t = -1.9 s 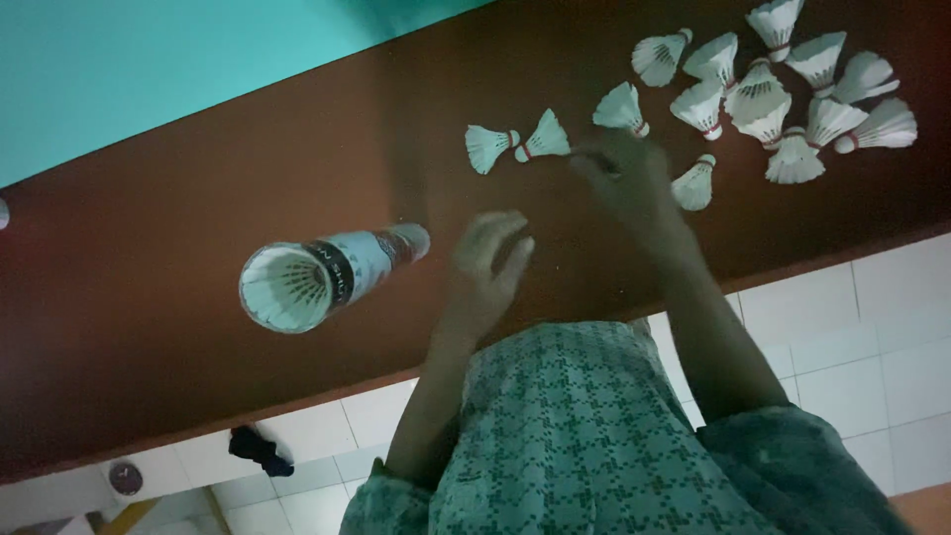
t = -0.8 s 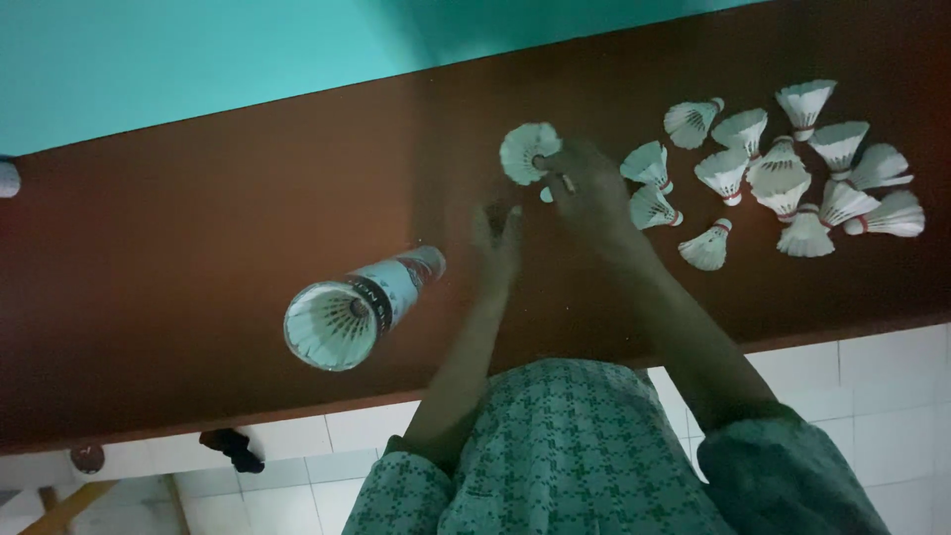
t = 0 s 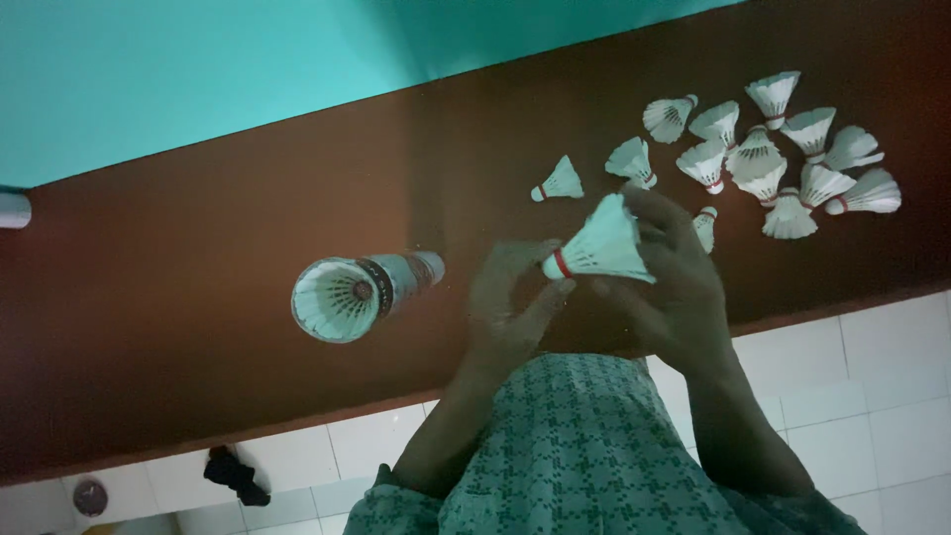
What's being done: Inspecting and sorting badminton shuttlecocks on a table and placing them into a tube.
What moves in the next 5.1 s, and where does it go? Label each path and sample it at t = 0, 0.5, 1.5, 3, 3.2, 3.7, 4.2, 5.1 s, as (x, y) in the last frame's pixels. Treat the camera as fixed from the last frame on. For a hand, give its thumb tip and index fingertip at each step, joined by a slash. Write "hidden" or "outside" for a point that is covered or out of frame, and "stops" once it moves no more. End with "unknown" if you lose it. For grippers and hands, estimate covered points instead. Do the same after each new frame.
white feather shuttlecock with red band: (600, 245) (631, 280) (637, 287) (604, 279) (604, 276) (606, 272) (599, 269) (586, 264)
left hand: (570, 286)/(556, 247) (575, 316)/(558, 278) (581, 319)/(567, 281) (566, 315)/(544, 284) (571, 314)/(548, 283) (572, 311)/(550, 283) (564, 312)/(548, 288) (559, 290)/(562, 290)
right hand: (586, 278)/(600, 244) (613, 308)/(633, 256) (609, 328)/(612, 297) (618, 330)/(627, 270) (596, 315)/(596, 276) (702, 280)/(703, 294) (624, 303)/(623, 296) (597, 281)/(594, 248)

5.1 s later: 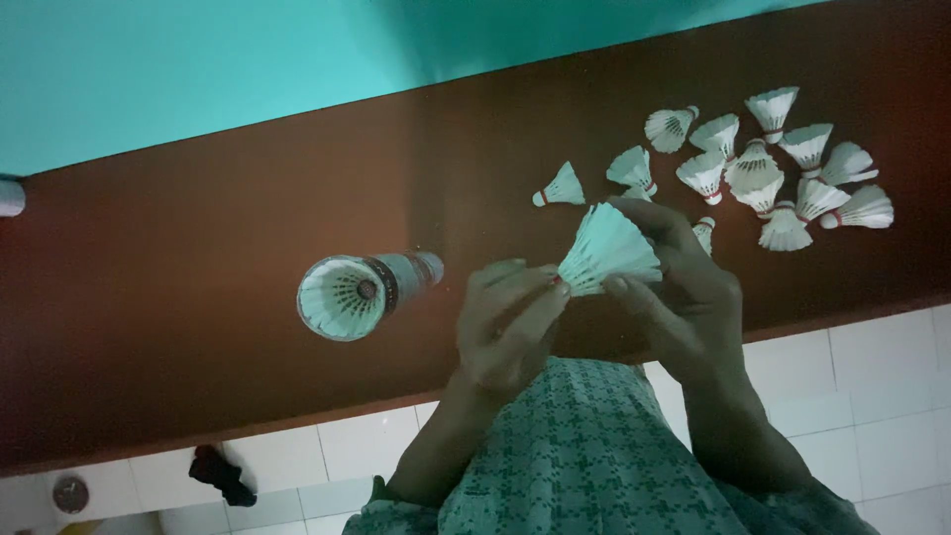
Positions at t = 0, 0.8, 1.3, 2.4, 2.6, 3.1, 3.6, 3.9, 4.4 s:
white feather shuttlecock with red band: (605, 253) (610, 253) (621, 250) (580, 264) (579, 264) (583, 263) (590, 261) stops
left hand: (568, 285)/(571, 284) (578, 301)/(574, 295) (567, 302)/(562, 284) (560, 307)/(536, 275) (559, 307)/(535, 275) (561, 302)/(538, 270) (563, 295)/(545, 269) (567, 300)/(559, 274) (563, 301)/(556, 286)
right hand: (605, 276)/(602, 244) (636, 264)/(624, 259) (645, 270)/(638, 251) (643, 275)/(634, 257) (679, 267)/(668, 267) (612, 283)/(608, 284) (661, 274)/(638, 263) (602, 288)/(600, 278) (654, 282)/(640, 273)

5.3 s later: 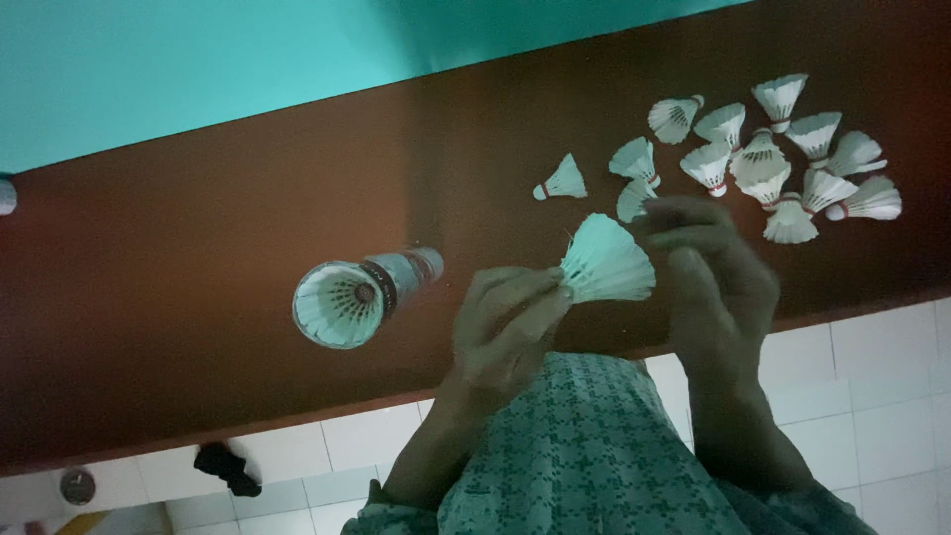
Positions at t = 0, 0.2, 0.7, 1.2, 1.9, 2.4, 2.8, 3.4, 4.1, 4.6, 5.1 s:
white feather shuttlecock with red band: (602, 263) (609, 266) (608, 268) (607, 271) (590, 270) (600, 267) (581, 261) (597, 269) stops
left hand: (566, 308)/(570, 297) (565, 303)/(586, 289) (554, 303)/(586, 295) (588, 320)/(586, 314) (569, 310)/(533, 277) (577, 305)/(554, 275) (552, 299)/(532, 271) (568, 309)/(545, 273) (576, 315)/(557, 274) (561, 301)/(563, 276) (568, 311)/(557, 294)
right hand: (670, 248)/(647, 248) (617, 274)/(619, 261) (631, 268)/(626, 283) (640, 278)/(640, 281) (624, 289)/(625, 298) (646, 279)/(625, 262) (691, 261)/(687, 261) (609, 292)/(618, 284) (614, 287)/(617, 280) (666, 292)/(641, 281) (697, 261)/(671, 273)

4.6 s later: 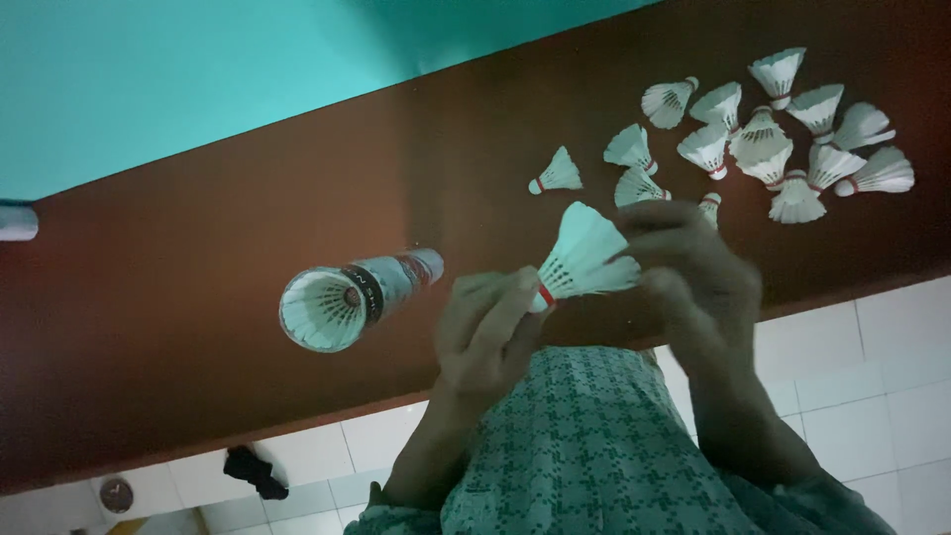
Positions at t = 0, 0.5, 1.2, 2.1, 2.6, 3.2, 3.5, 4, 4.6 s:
white feather shuttlecock with red band: (582, 259) (584, 260) (580, 269) (563, 286) (539, 303) (362, 280) (302, 299) (311, 325) (349, 306)
left hand: (541, 296)/(539, 271) (552, 305)/(537, 289) (545, 307)/(541, 281) (541, 322)/(499, 284) (511, 360)/(478, 324) (292, 411)/(271, 394) (274, 378)/(228, 372) (342, 385)/(300, 335) (364, 369)/(349, 324)
right hand: (645, 282)/(622, 272) (680, 249)/(654, 262) (685, 243)/(663, 248) (590, 340)/(584, 289) (554, 310)/(563, 243) (401, 325)/(418, 320) (317, 343)/(316, 341) (344, 369)/(324, 345) (379, 331)/(348, 289)

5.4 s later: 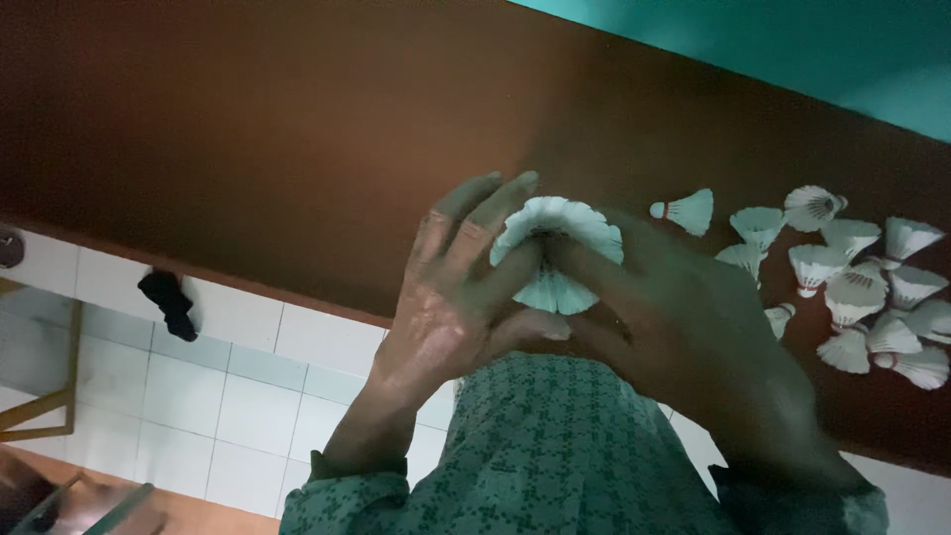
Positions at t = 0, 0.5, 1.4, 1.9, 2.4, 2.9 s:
left hand: (578, 328)/(544, 261) (572, 328)/(536, 263) (572, 284)/(543, 232) (560, 343)/(536, 275) (665, 415)/(666, 394) (637, 388)/(631, 367)
right hand: (539, 332)/(548, 240) (546, 309)/(551, 248) (555, 294)/(557, 241) (604, 348)/(613, 302) (641, 389)/(647, 378) (741, 371)/(740, 390)

